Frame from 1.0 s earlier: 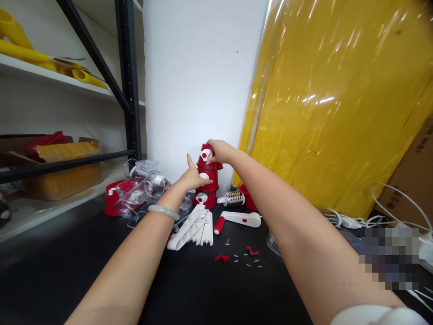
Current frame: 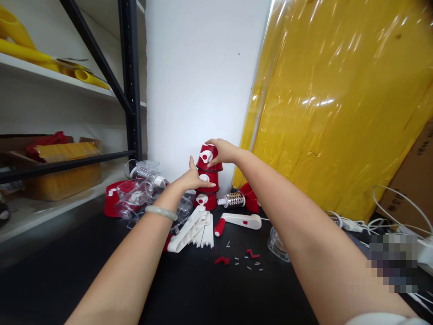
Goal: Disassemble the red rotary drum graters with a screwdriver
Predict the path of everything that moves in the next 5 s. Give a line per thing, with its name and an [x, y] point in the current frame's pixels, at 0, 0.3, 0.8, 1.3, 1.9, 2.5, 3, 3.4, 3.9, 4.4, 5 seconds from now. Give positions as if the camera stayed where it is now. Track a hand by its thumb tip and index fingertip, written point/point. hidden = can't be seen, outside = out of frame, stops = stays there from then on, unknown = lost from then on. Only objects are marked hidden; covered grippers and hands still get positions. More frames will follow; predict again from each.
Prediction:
white crank handle with red grip: [239, 219] [239, 219] [239, 219] [252, 220] [240, 180] [241, 198] [242, 205] [228, 202] [226, 219] [225, 220] [224, 223]
clear plastic grater housing: [278, 245] [278, 245] [278, 245] [298, 235] [278, 224] [274, 223] stops
black and yellow screwdriver: hidden hidden hidden [328, 230] [328, 230] [299, 224] [318, 210] [365, 202] [363, 216] [343, 219] [335, 219]
left hand: [215, 186]/[187, 156] [212, 183]/[183, 153] [248, 212]/[250, 197] [244, 228]/[250, 215] [242, 186]/[240, 181] [247, 180]/[251, 186] [249, 185]/[255, 195] [236, 181]/[234, 174] [234, 199]/[228, 184] [235, 202]/[229, 187] [235, 203]/[228, 188]
right hand: [210, 168]/[206, 144] [215, 166]/[210, 137] [275, 211]/[269, 192] [300, 225]/[297, 198] [278, 230]/[278, 208] [288, 227]/[282, 217] [306, 214]/[305, 210] [328, 209]/[326, 198] [325, 215]/[317, 206] [318, 217]/[310, 208] [321, 218]/[313, 211]

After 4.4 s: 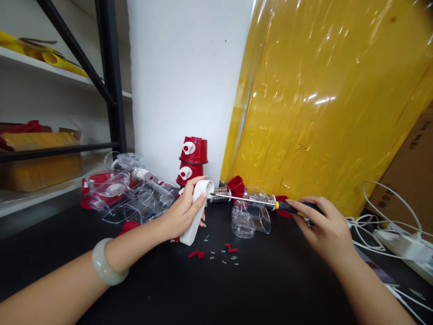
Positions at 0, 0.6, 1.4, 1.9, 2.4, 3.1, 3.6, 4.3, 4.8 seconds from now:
black and yellow screwdriver: [277, 205] [271, 206] [272, 207] [270, 202] [265, 203] [271, 203] [269, 206] [271, 205] [270, 202]
right hand: [295, 212]/[287, 202] [297, 212]/[288, 204] [307, 201]/[305, 200] [305, 205]/[310, 195] [301, 203]/[297, 201] [308, 203]/[302, 200] [311, 197]/[296, 208] [321, 193]/[303, 206] [314, 205]/[301, 193]

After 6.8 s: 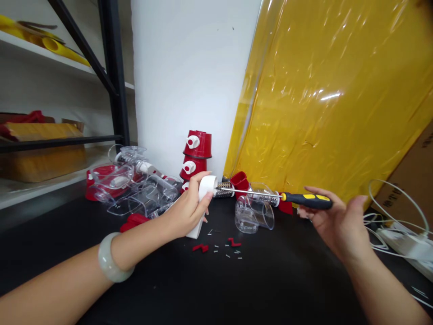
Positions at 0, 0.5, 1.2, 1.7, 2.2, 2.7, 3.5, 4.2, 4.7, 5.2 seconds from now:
right hand: [355, 191]/[307, 192] [337, 197]/[323, 188] [340, 193]/[310, 205] [356, 193]/[316, 198] [340, 193]/[312, 192] [342, 196]/[322, 188] [322, 197]/[320, 194] [325, 199]/[320, 188] [325, 200]/[320, 187] [319, 194]/[319, 193]

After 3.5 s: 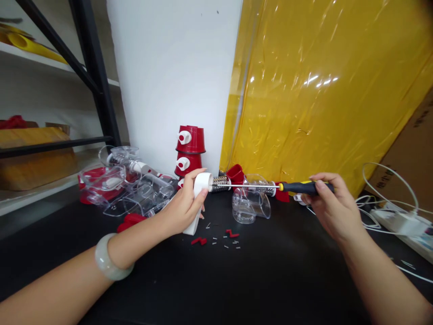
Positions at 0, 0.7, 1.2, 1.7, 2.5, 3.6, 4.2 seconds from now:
white crank handle with red grip: [198, 201] [198, 201] [199, 202] [199, 202] [206, 201] [213, 204] [213, 205]
black and yellow screwdriver: [281, 186] [280, 185] [280, 185] [281, 186] [282, 193] [279, 194] [278, 195]
left hand: [206, 191]/[203, 172] [206, 192]/[204, 171] [206, 191]/[204, 171] [208, 193]/[205, 173] [215, 202]/[219, 180] [218, 210]/[223, 186] [217, 209]/[223, 185]

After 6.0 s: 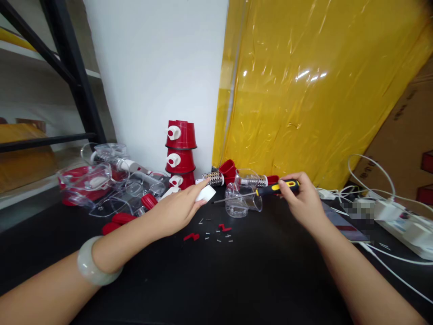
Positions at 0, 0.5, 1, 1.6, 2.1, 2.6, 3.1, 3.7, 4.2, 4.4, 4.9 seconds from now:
white crank handle with red grip: [202, 196] [203, 194] [202, 192] [196, 185] [200, 188] [203, 192] [202, 191] [201, 191] [197, 189] stops
black and yellow screwdriver: [257, 192] [245, 212] [243, 220] [257, 226] [257, 226] [257, 226] [257, 226] hidden hidden hidden [243, 221]
left hand: [204, 200]/[209, 179] [203, 199]/[208, 180] [203, 196]/[208, 178] [199, 189]/[203, 174] [201, 194]/[205, 176] [204, 198]/[206, 180] [203, 196]/[208, 180] [204, 194]/[210, 183] [201, 190]/[204, 180] [205, 195]/[205, 180] [196, 196]/[195, 183]
right hand: [278, 182]/[282, 181] [260, 220]/[263, 210] [247, 216]/[249, 215] [210, 194]/[206, 192] [208, 195]/[206, 198] [210, 196]/[209, 201] [209, 197]/[209, 198] [211, 200]/[209, 199] [212, 220]/[212, 222] [213, 220]/[214, 222] [252, 233]/[253, 222]

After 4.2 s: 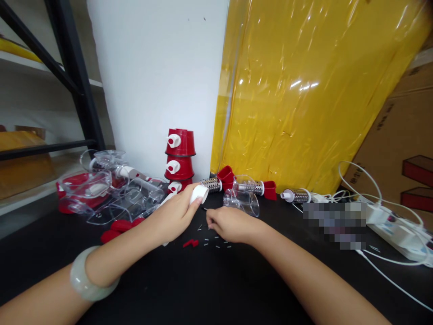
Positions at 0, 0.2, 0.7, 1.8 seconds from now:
white crank handle with red grip: [198, 196] [197, 196] [196, 196] [173, 188]
black and yellow screwdriver: hidden hidden [241, 226] [254, 203]
left hand: [202, 197]/[204, 187] [205, 201]/[205, 186] [196, 202]/[196, 189] [160, 174]/[175, 159]
right hand: [212, 226]/[211, 228] [213, 226]/[213, 228] [251, 238]/[251, 227] [262, 212]/[262, 202]

